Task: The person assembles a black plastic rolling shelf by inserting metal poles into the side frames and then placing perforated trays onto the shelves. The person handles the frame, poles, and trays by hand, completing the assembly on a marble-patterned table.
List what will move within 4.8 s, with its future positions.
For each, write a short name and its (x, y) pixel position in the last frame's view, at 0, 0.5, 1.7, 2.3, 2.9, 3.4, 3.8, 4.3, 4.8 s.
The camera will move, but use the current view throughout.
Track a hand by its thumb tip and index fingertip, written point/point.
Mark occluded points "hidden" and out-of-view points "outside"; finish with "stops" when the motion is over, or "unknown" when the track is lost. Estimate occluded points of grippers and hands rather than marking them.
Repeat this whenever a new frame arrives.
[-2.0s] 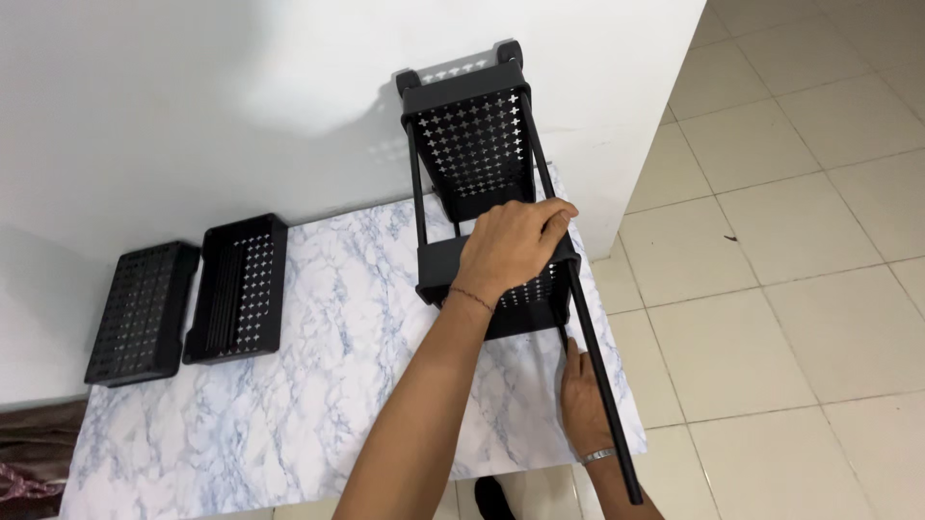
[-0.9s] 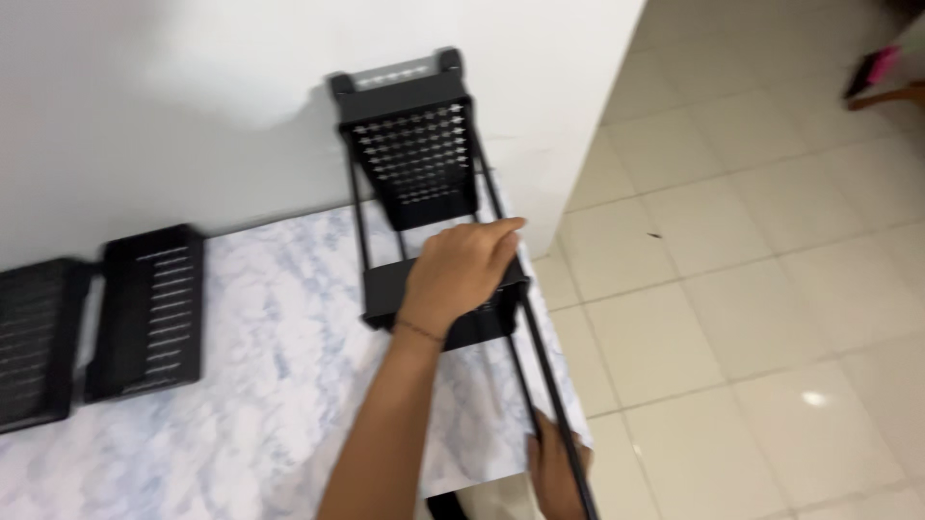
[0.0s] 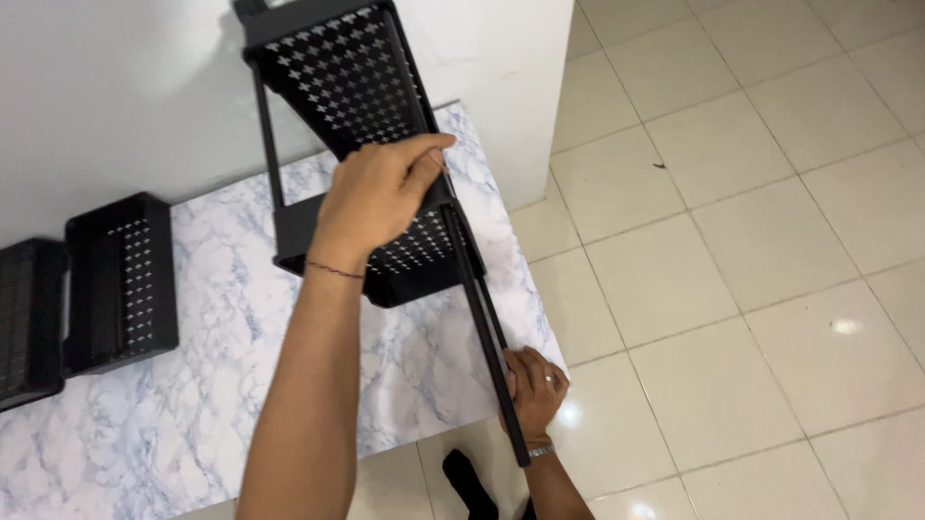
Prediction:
black metal pole: (497, 332) (496, 322) (495, 357) stops
left hand: (441, 152)/(449, 142) (433, 130)/(446, 128) outside outside outside outside outside outside outside/(7, 408)
right hand: (511, 365)/(507, 350) (509, 361)/(506, 345) (395, 519)/(409, 480) outside/(254, 505) (239, 443)/(231, 417) (253, 355)/(242, 338) (270, 344)/(266, 327) (251, 409)/(259, 386) (148, 390)/(159, 373)

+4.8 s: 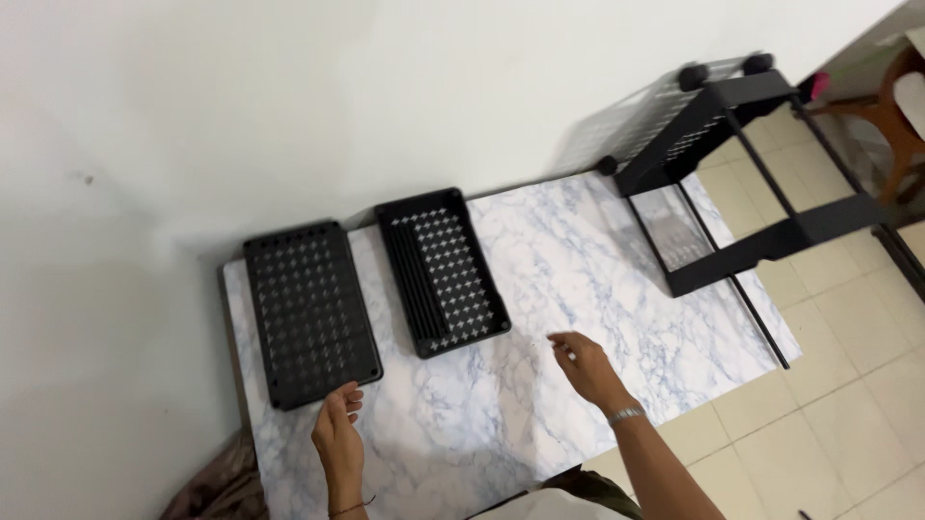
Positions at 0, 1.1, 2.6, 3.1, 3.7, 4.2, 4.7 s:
black metal pole: hidden (440, 277) (707, 452) (785, 463) (837, 401) (856, 378) (878, 407)
left hand: (333, 396)/(356, 389) (313, 464)/(335, 453) (618, 413)/(612, 405) (685, 410)/(677, 403) (776, 329)/(760, 321) (802, 323)/(760, 308) (827, 388)/(791, 373)
right hand: (556, 350)/(550, 337) (446, 314)/(458, 296) (787, 500)/(768, 485) (902, 518)/(869, 500) (914, 482)/(895, 452) outside/(917, 420) outside

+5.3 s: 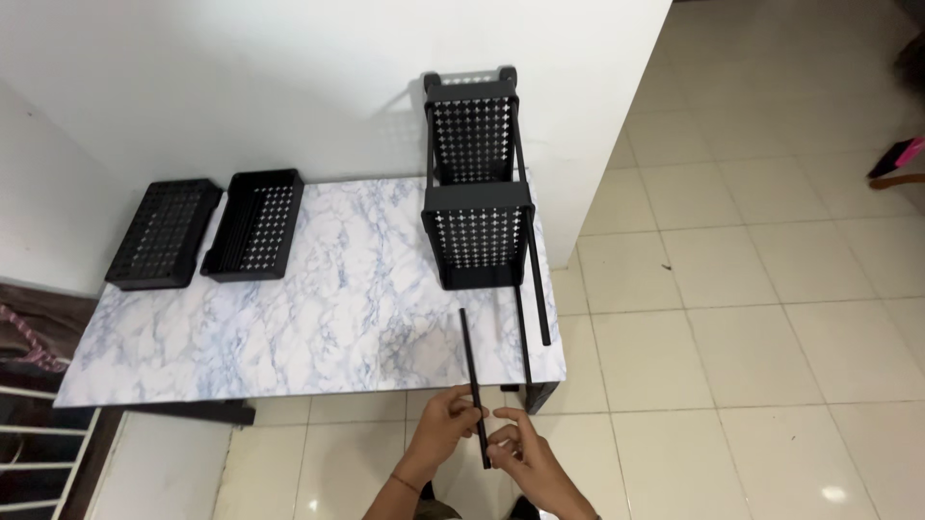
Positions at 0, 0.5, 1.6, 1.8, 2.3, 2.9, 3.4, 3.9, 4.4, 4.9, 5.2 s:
black metal pole: (474, 387) (448, 371) (456, 347) (453, 346) (452, 335) stops
left hand: (477, 407)/(479, 390) (444, 395)/(446, 380) (319, 377)/(330, 374) (327, 357)/(336, 353) (409, 306)/(414, 300) (449, 295)/(445, 257) (450, 292)/(444, 264) (452, 288)/(444, 256) (449, 284)/(441, 262) (450, 286)/(440, 267) (451, 286)/(438, 274)
right hand: (492, 448)/(494, 418) (443, 420)/(442, 416) (447, 383)/(461, 369) (449, 383)/(460, 369) (448, 375)/(460, 361) (450, 368)/(461, 349) (442, 377)/(457, 354) (452, 389)/(457, 364) (449, 386)/(455, 366) stops

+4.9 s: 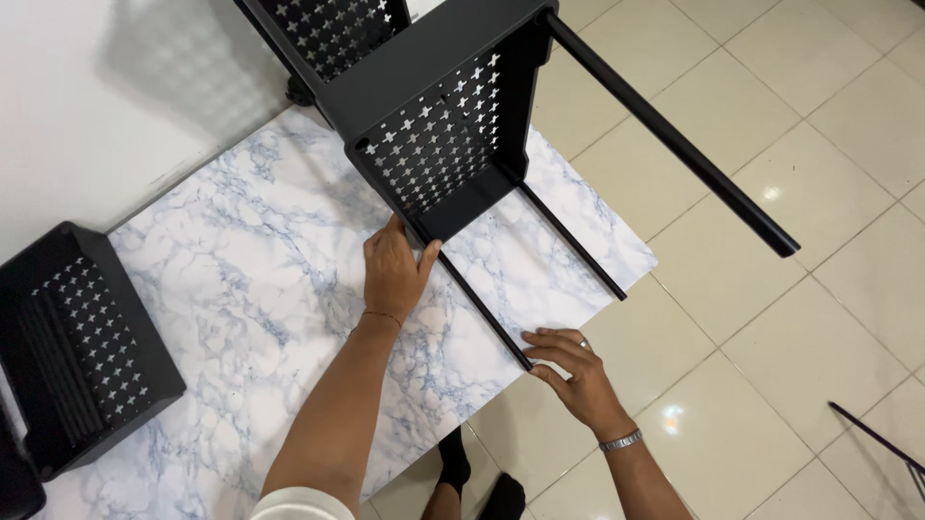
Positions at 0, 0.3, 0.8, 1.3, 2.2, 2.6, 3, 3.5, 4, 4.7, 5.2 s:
left hand: (438, 244)/(406, 225) (438, 242)/(409, 236) (438, 245)/(409, 235) (440, 244)/(408, 222) (442, 253)/(415, 222) (439, 245)/(416, 225) (442, 250)/(412, 251) (442, 254)/(414, 260) (440, 256)/(407, 255) (439, 310)/(414, 284) outside
right hand: (529, 371)/(525, 353) (528, 369)/(525, 352) (526, 373)/(525, 355) (539, 369)/(537, 356) outside/(783, 145) (712, 373)/(684, 346) (609, 363)/(594, 350) (692, 314)/(656, 305) (676, 283)/(631, 279) (700, 292)/(668, 295) (642, 360)/(616, 357)

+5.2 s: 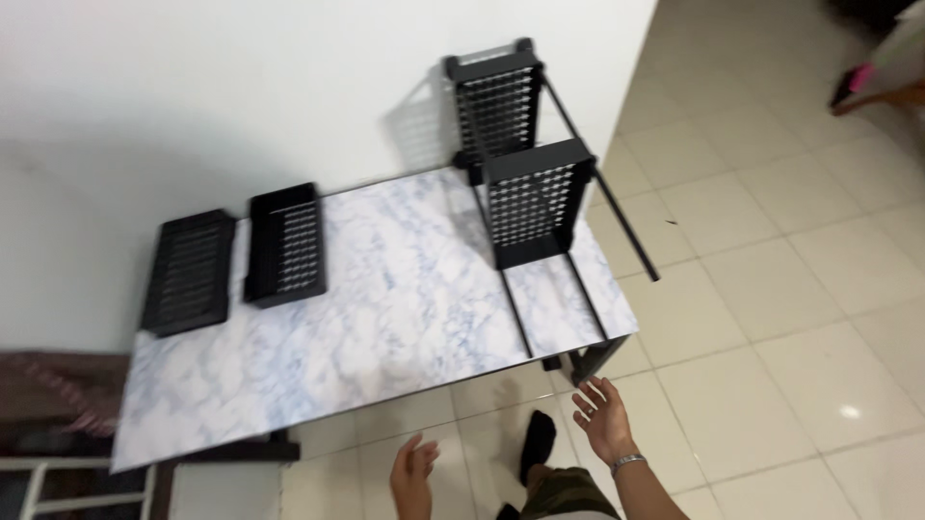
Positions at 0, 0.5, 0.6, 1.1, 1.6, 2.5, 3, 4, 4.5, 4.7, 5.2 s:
black metal pole: hidden hidden hidden hidden hidden hidden hidden (295, 239) (284, 239) (284, 268) (184, 383)
left hand: (418, 442)/(421, 428) outside outside (224, 487)/(228, 467) (221, 484)/(225, 467) (35, 485)/(60, 466) (92, 461)/(120, 447) (70, 421)/(86, 413) (100, 383)/(116, 375) (116, 361)/(136, 353) (137, 377)/(152, 368)
right hand: (604, 380)/(591, 379) (518, 354)/(505, 351) (499, 348)/(488, 346) (470, 291)/(465, 291) (403, 263)/(400, 265) (315, 316)/(315, 314) (324, 329)/(328, 324) (294, 244)/(305, 250) (282, 238)/(289, 245) (286, 270)/(288, 275) (204, 391)/(210, 389)

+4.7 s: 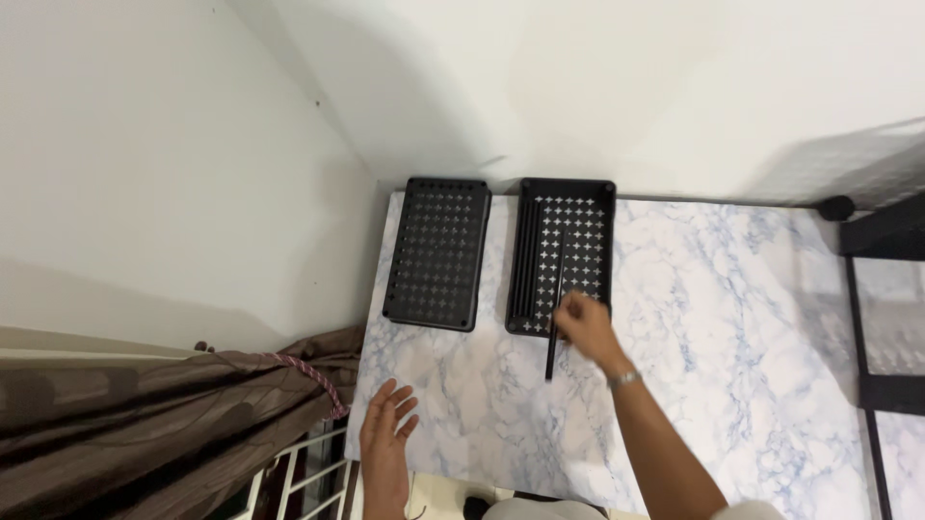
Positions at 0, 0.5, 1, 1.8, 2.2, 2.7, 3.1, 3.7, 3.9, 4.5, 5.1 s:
black metal pole: (556, 306) (455, 457) (388, 513) outside outside outside outside outside outside outside outside
left hand: (385, 402)/(394, 382) (403, 424)/(408, 403) (348, 450)/(349, 436) outside/(556, 513) outside outside outside outside outside outside outside
right hand: (559, 312)/(559, 316) (491, 486)/(490, 477) outside outside outside outside outside outside outside outside outside

